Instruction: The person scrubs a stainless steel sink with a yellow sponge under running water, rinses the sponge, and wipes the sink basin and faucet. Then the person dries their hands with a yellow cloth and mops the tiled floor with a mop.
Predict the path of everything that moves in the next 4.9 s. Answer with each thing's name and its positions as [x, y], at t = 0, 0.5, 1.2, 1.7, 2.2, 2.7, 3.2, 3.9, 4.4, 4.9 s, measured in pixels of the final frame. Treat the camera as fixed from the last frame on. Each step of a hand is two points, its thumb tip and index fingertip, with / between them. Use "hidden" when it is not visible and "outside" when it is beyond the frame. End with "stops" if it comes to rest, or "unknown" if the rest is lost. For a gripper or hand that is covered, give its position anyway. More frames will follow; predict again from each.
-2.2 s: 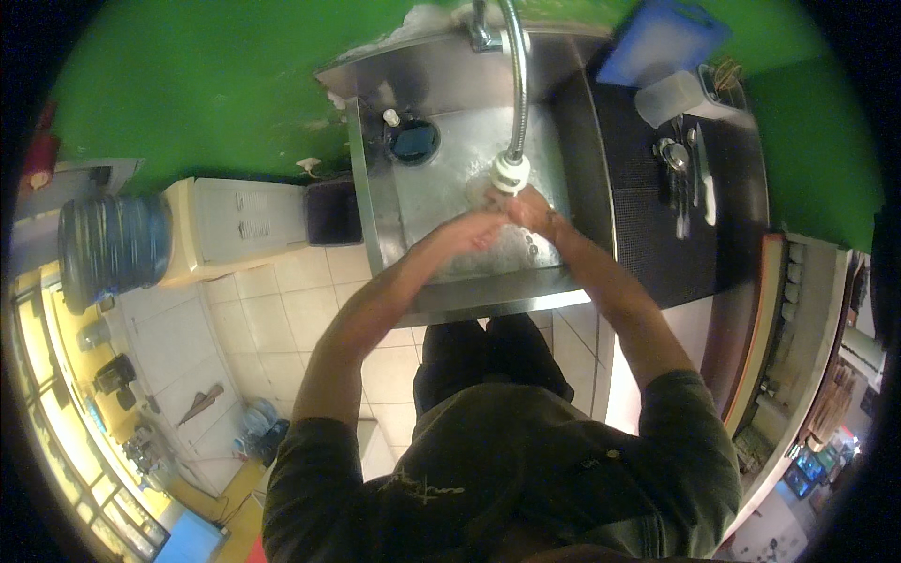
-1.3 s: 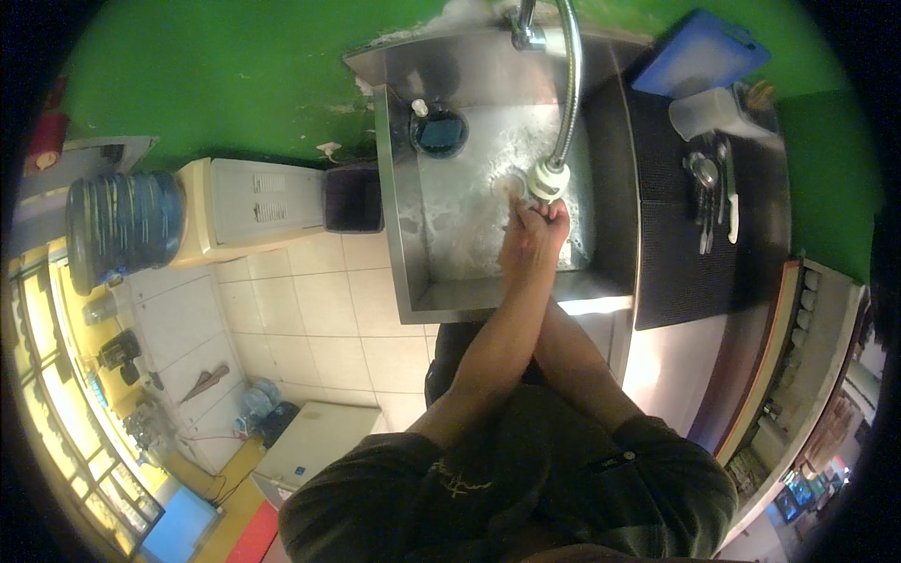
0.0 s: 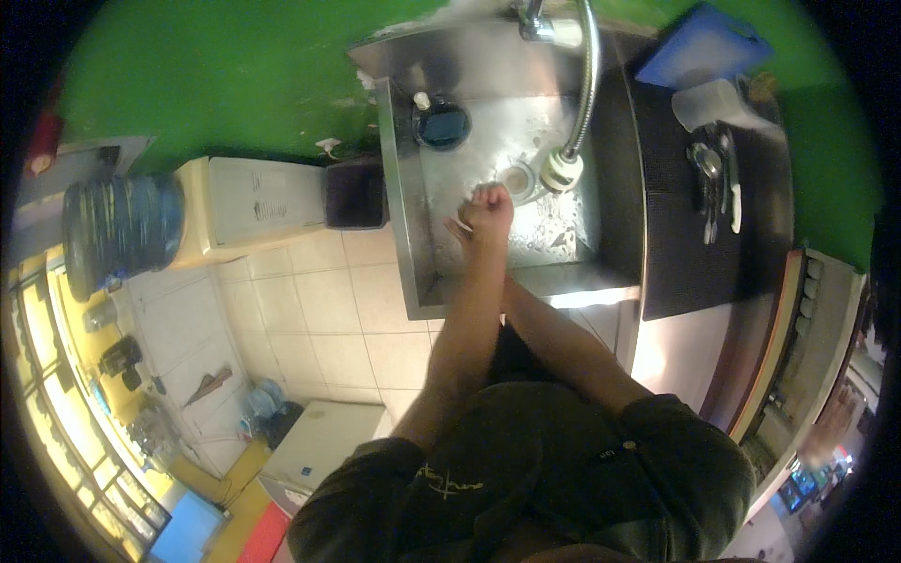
yellow cleaning cloth: [466, 222] [500, 250] [520, 243] [497, 231] [495, 249] [523, 393] [550, 534] [386, 466] [586, 488] [751, 434]
left hand: [478, 190]/[485, 190] [505, 258]/[506, 262] [509, 242]/[502, 237] [498, 247]/[494, 247] [503, 236]/[494, 223] [524, 326]/[519, 318] [565, 326]/[571, 314] [556, 134]/[557, 136] [570, 146]/[564, 146] [541, 169]/[533, 166]
right hand: [476, 215]/[479, 207] [498, 250]/[484, 232] [521, 258]/[524, 241] [619, 203]/[583, 181] [559, 236]/[550, 223] [552, 341]/[554, 329] [553, 553]/[563, 549] [400, 436]/[395, 437] [584, 491]/[589, 482] [751, 458]/[759, 444]

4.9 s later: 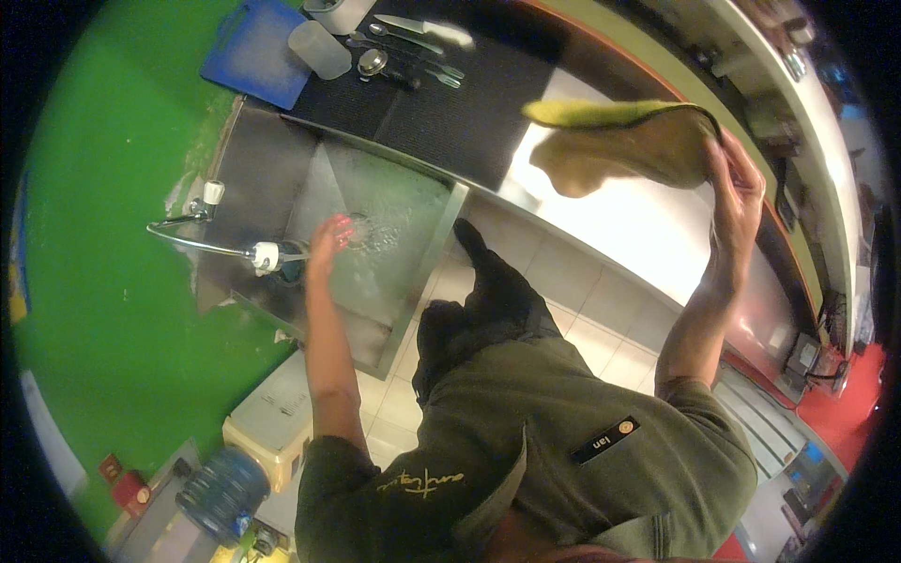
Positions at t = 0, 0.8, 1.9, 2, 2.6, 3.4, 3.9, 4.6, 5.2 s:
yellow cleaning cloth: [619, 145] [509, 202] [387, 315] stops
flexible metal faucet hose with white spray head: [206, 246] [206, 246] [219, 142] [219, 140] [217, 123] [232, 126] [220, 121] [239, 150] [220, 216]
round soap bowl with blue-green sponge: [289, 263] [289, 263] [289, 263] [289, 263] [289, 263] [289, 263] [289, 263] [289, 263] [319, 249]
left hand: [338, 216]/[342, 215] [327, 218]/[336, 211] [372, 276]/[380, 272] [370, 277]/[379, 273] [364, 285]/[375, 277] [367, 281]/[379, 275] [374, 287]/[380, 281] [332, 262]/[343, 259] [338, 246]/[351, 250]
right hand: [712, 143]/[703, 117] [546, 135]/[542, 103] [256, 157]/[249, 143] [253, 156]/[246, 142] [242, 138]/[231, 128] [275, 142]/[259, 130] [255, 171]/[246, 157] [240, 222]/[239, 207] [218, 287]/[220, 274]

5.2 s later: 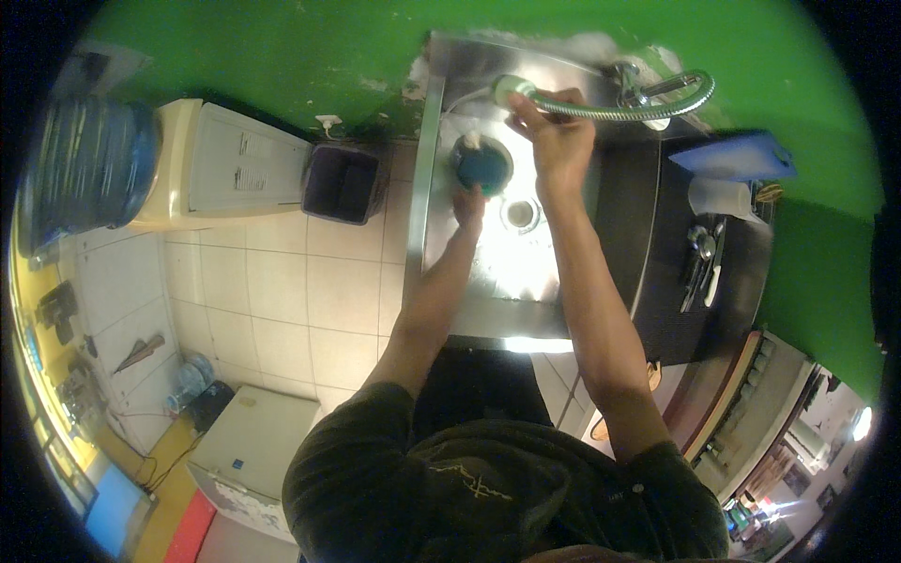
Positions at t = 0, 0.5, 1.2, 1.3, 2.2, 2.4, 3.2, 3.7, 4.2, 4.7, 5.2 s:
flexible metal faucet hose with white spray head: [619, 114] [651, 188] [684, 108] [679, 114] [692, 275] [702, 247] [686, 196] stops
round soap bowl with blue-green sponge: [483, 167] [538, 227] [488, 183] [478, 166] [470, 140] stops
white tap knob: [656, 120] [656, 120] [656, 120] [656, 120] [656, 120] [656, 120] [656, 120] [656, 120] [656, 120] [642, 102] [642, 104]
left hand: [478, 180]/[469, 190] [529, 234]/[521, 241] [481, 196]/[479, 207] [472, 178]/[474, 188] [438, 230]/[439, 235] [443, 236]/[439, 238] [536, 244]/[535, 235] [526, 205]/[526, 208] [530, 198]/[532, 200] [531, 213]/[530, 207] [482, 248]/[486, 228]
right hand: [516, 98]/[534, 102] [559, 211]/[570, 208] [607, 121]/[617, 118] [609, 124]/[619, 121] [620, 265]/[634, 264] [660, 259]/[665, 255] [627, 223]/[626, 207] [537, 199]/[527, 194] [575, 229]/[564, 220] [634, 89]/[633, 81] [538, 256]/[537, 245]

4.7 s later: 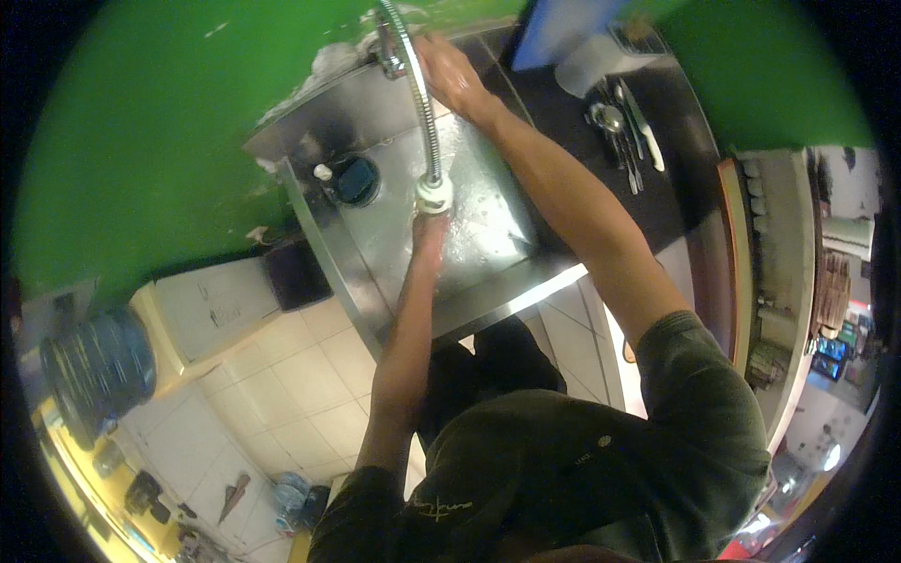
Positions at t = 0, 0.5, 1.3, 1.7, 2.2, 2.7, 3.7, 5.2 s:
yellow cleaning cloth: [629, 350] [629, 350] [629, 350] [629, 350] [629, 350] [629, 350] [639, 295] [508, 323]
left hand: [436, 204]/[437, 198] [426, 256]/[419, 238] [449, 254]/[445, 233] [455, 255]/[436, 221] [445, 232]/[435, 211] [447, 249]/[446, 233] [419, 257]/[423, 240] [453, 297]/[458, 274]
right hand: [409, 51]/[410, 43] [481, 232]/[475, 222] [476, 236]/[465, 221] [493, 251]/[464, 219] [478, 234]/[463, 212] [496, 232]/[484, 229] [653, 308]/[664, 308] [580, 331]/[581, 321]

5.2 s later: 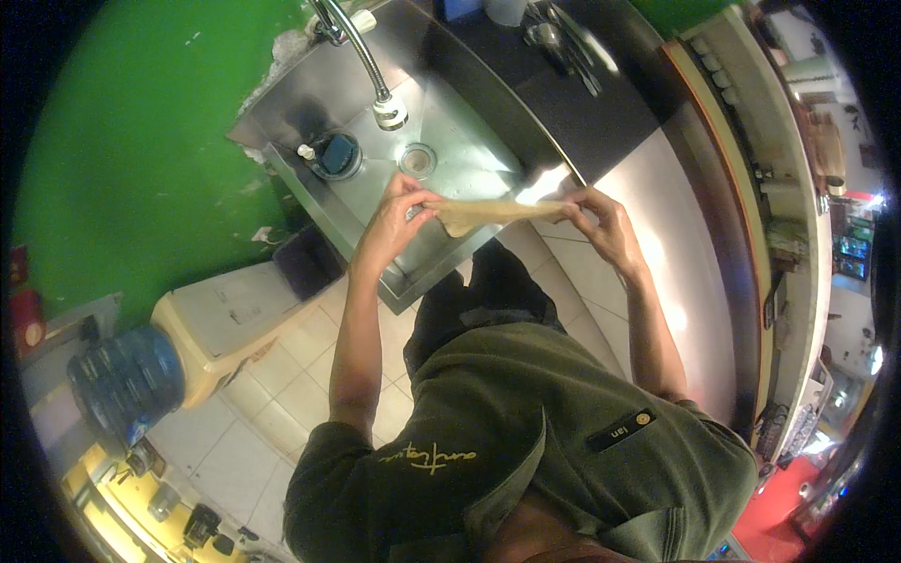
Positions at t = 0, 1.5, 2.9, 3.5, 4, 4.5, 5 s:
yellow cleaning cloth: [490, 213] [495, 195] [290, 179] [468, 209] [471, 216] [443, 63] [446, 46]
left hand: [436, 209]/[435, 186] [377, 250]/[378, 235] [334, 306]/[330, 289] [352, 283]/[355, 270] [371, 280]/[373, 269] [385, 270]/[390, 261] [400, 254]/[400, 245]
right hand: [566, 210]/[566, 203] [485, 206]/[502, 204] [281, 167]/[287, 158] [473, 217]/[467, 224] [470, 229]/[456, 224] [460, 78]/[445, 70] [463, 59]/[449, 50]

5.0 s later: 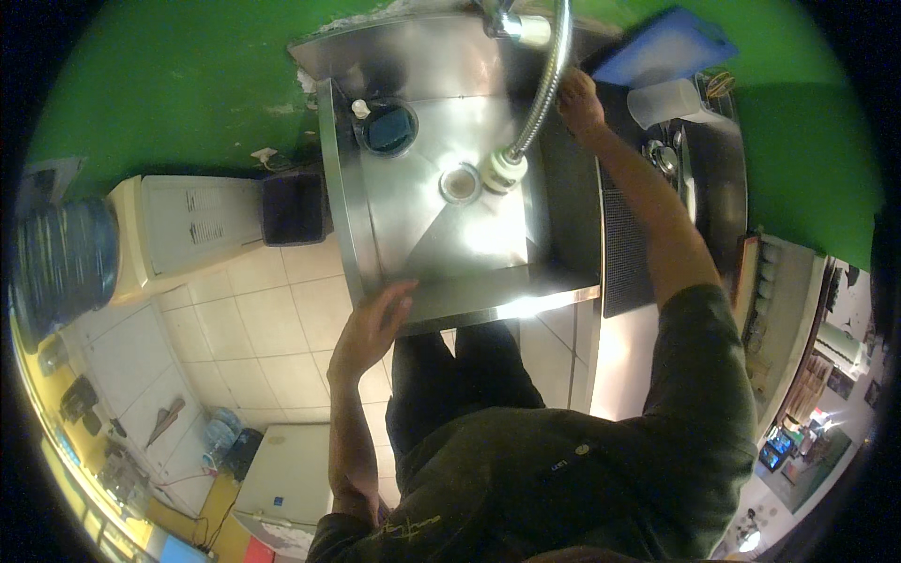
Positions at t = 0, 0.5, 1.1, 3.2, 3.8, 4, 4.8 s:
yellow cleaning cloth: [566, 96] [495, 280] [562, 317] [546, 312] [552, 289] [522, 298] [560, 341]
left hand: [406, 301]/[409, 286] [394, 310]/[400, 295] [413, 231]/[446, 207] [503, 303]/[509, 282] [551, 301]/[554, 280] [516, 307]/[519, 285] [548, 268]/[544, 246]
right hand: [567, 113]/[560, 95] [471, 280]/[467, 269] [614, 303]/[561, 252] [573, 300]/[573, 295] [558, 357]/[565, 344] [551, 374]/[556, 362] [613, 334]/[607, 317]

